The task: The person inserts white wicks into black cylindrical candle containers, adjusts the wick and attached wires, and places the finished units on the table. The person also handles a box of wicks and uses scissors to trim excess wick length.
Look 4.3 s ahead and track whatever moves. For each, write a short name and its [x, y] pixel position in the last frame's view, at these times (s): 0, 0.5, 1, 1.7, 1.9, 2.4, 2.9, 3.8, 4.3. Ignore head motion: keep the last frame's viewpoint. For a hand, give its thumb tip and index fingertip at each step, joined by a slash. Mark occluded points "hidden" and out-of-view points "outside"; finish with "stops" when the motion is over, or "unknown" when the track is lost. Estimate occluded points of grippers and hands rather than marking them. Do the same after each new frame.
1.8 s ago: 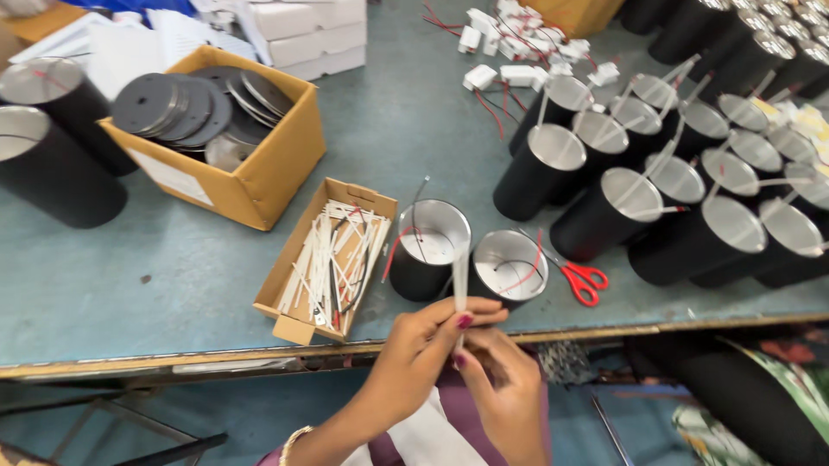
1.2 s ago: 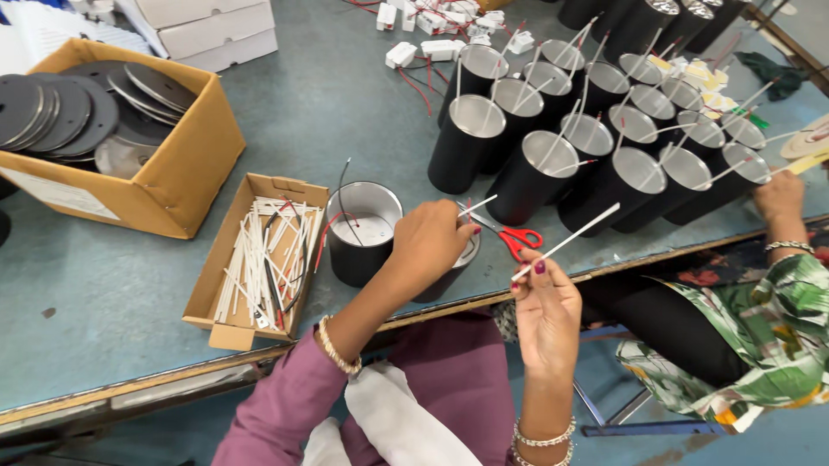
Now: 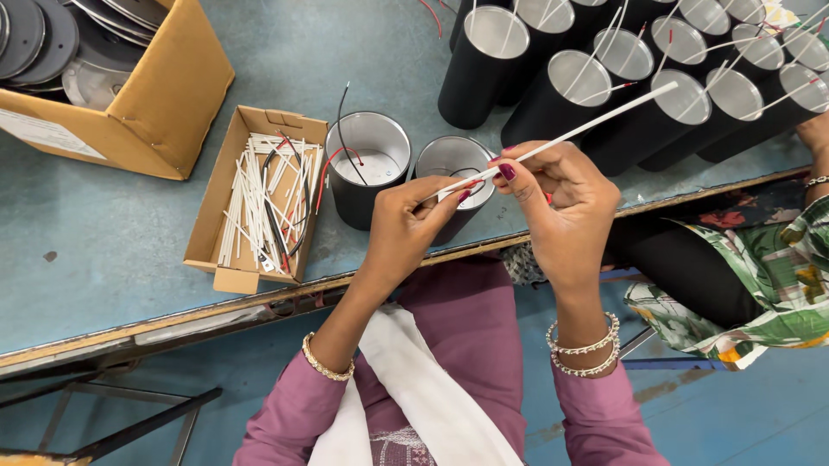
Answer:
thin white wick sleeve: [570, 135] [585, 134] [547, 155] [499, 130] [508, 125] [466, 141] [463, 138] [467, 143] [458, 143]
thin white wick sleeve: [447, 190] [447, 191] [443, 191] [445, 173] [446, 173] [320, 247] [363, 267] [380, 260] [382, 261]
left hand: [459, 196]/[464, 177] [459, 195]/[464, 177] [463, 194]/[462, 176] [451, 183]/[443, 177] [448, 182]/[441, 178] [343, 236]/[350, 218] [371, 248]/[374, 236] [382, 251]/[383, 240] [383, 251]/[384, 239]
right hand: [509, 165]/[510, 155] [514, 163]/[517, 155] [499, 174]/[490, 162] [470, 167]/[467, 162] [470, 168]/[463, 162] [444, 188]/[441, 184] [437, 192]/[442, 186] [437, 209]/[437, 203] [433, 196]/[449, 195]

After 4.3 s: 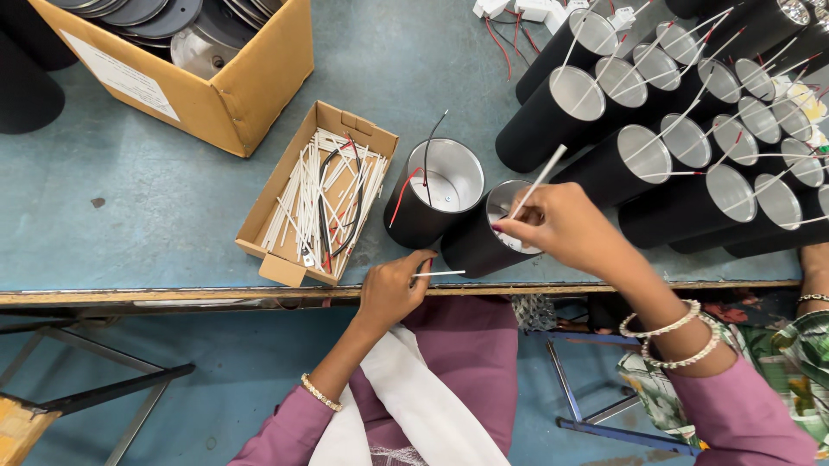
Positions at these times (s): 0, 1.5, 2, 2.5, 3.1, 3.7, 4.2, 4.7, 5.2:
thin white wick sleeve: [538, 184] [532, 209] [517, 212] [522, 218] [536, 218] [531, 225] [526, 231] [519, 235] [519, 235]
thin white wick sleeve: [425, 274] [423, 275] [479, 226] [500, 214] [522, 201] [568, 149] [764, 172] [680, 145] [669, 108]
left hand: [428, 265]/[432, 254] [426, 268]/[430, 256] [498, 228]/[497, 215] [513, 225]/[515, 214] [530, 229]/[520, 221] [572, 176]/[616, 184] [538, 230]/[554, 223] [555, 181]/[558, 174] [556, 179]/[560, 172]
right hand: [501, 227]/[515, 229] [518, 217]/[515, 207] [509, 211]/[518, 224] [546, 205]/[541, 197] [559, 198]/[560, 201] [544, 236]/[543, 221] [687, 207]/[659, 191] [611, 156]/[605, 146] [602, 142]/[598, 136]

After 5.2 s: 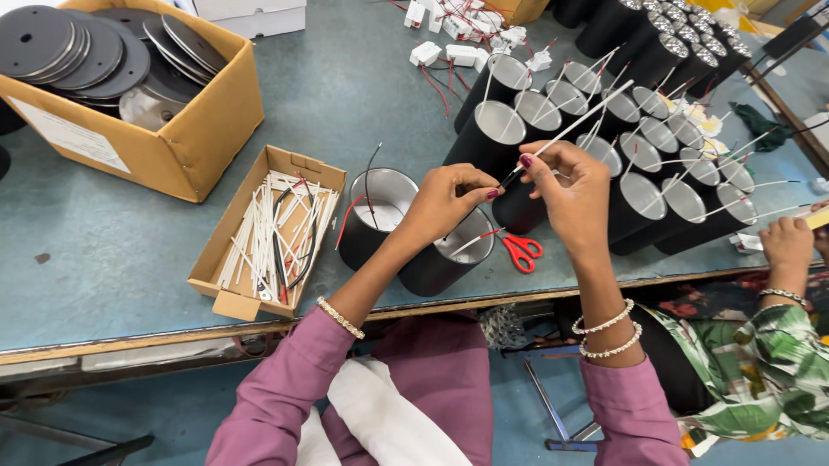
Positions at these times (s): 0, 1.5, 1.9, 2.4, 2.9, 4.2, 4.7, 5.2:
black cylindrical container: [447, 254] [447, 254] [447, 254] [452, 259] [452, 249] [493, 188] stops
black cylindrical container: [377, 216] [377, 216] [377, 216] [377, 216] [377, 216] [429, 243] [426, 250] [426, 250]
thin white wick sleeve: [574, 124] [514, 198] [486, 218] [474, 212] hidden [507, 148] stops
left hand: [494, 193]/[498, 187] [456, 225]/[461, 220] [454, 221]/[459, 214] [459, 215]/[464, 212] [415, 237]/[419, 221] [425, 283]/[394, 220] [307, 243]/[282, 240] [309, 248]/[286, 238]
right hand: [525, 157]/[522, 152] [493, 212]/[494, 203] [475, 231]/[473, 222] [470, 233]/[469, 218] [488, 206]/[487, 188] [461, 258]/[455, 252] [463, 261]/[457, 256] [460, 262]/[453, 260]

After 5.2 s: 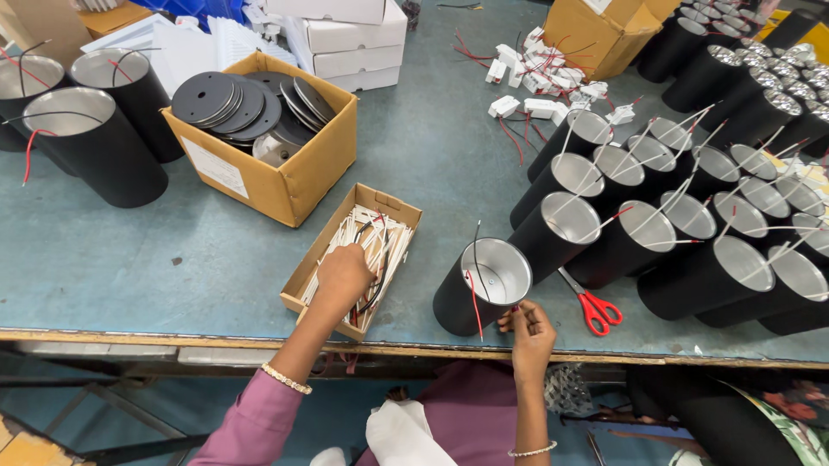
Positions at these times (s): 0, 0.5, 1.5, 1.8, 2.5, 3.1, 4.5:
thin white wick sleeve: hidden hidden hidden [378, 221] [560, 321] [692, 269] [683, 222]
thin white wick sleeve: hidden hidden hidden [371, 226] [454, 215] [544, 247] [545, 249]
left hand: [376, 276]/[358, 265] [360, 267]/[342, 258] [357, 258]/[355, 251] [368, 251]/[364, 255] [452, 253]/[458, 258] [544, 274]/[542, 272] [546, 274]/[545, 267]
right hand: [517, 306]/[510, 303] [515, 307]/[510, 303] [510, 308]/[504, 305] [532, 311]/[525, 302] [518, 342]/[494, 334] [607, 262]/[596, 250] [597, 246]/[591, 251]

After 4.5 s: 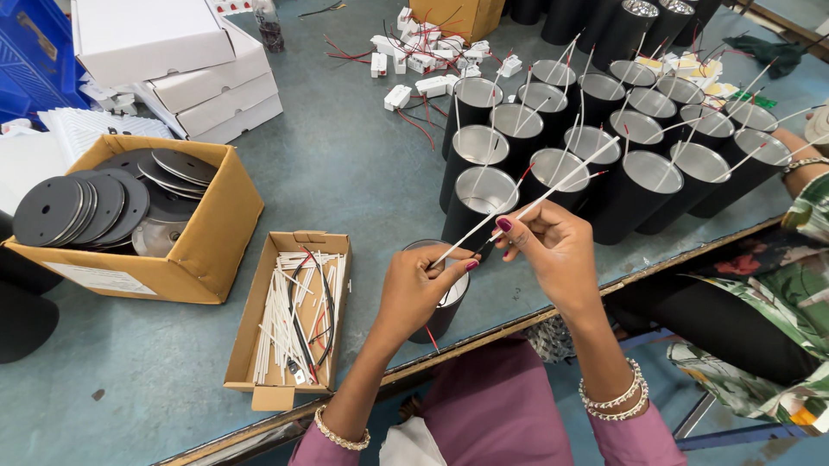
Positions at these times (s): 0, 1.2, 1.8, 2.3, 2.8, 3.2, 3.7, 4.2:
thin white wick sleeve: [557, 185] [522, 236] [437, 278] [404, 280] [391, 307] stops
thin white wick sleeve: [462, 239] [449, 247] [382, 253] [310, 331] [311, 326] [292, 319] [301, 316] [301, 316]
left hand: [472, 265]/[470, 256] [446, 287]/[442, 277] [386, 279]/[406, 283] [333, 302]/[370, 298] [343, 303]/[360, 286] [334, 305]/[339, 281] stops
right hand: [507, 220]/[505, 226] [482, 254]/[465, 245] [455, 293]/[447, 294] [434, 295]/[438, 286] [439, 347]/[411, 345] [430, 325]/[399, 327] [389, 308]/[383, 301] [387, 305]/[380, 299]

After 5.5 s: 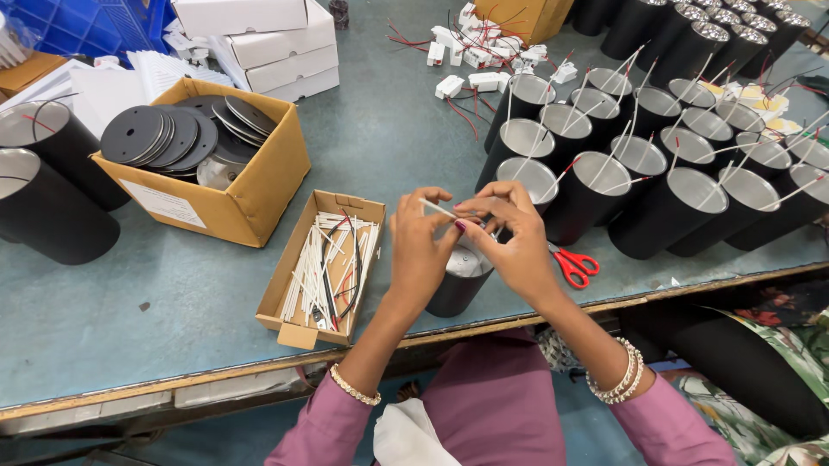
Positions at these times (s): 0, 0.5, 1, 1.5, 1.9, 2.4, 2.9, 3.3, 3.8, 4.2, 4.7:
thin white wick sleeve: [447, 212] [501, 193] [472, 195] [474, 195] [470, 195] [470, 203] [477, 196] [472, 186] [471, 197] [457, 220] [434, 258]
left hand: [463, 227]/[461, 221] [448, 241]/[448, 227] [446, 245]/[443, 235] [429, 249]/[431, 244] [433, 241]/[435, 240] [436, 247]/[436, 239] [436, 242]/[438, 234] [432, 240]/[436, 234] [437, 238]/[436, 236] [442, 242]/[440, 235] [419, 316]/[441, 288]
right hand: [467, 227]/[462, 208] [478, 214]/[480, 205] [463, 217]/[463, 209] [464, 210]/[459, 207] [459, 214]/[454, 211] [461, 218]/[456, 218] [467, 209]/[461, 208] [454, 213]/[464, 216] [455, 211]/[461, 213] [457, 281]/[448, 236] [487, 350]/[475, 332]

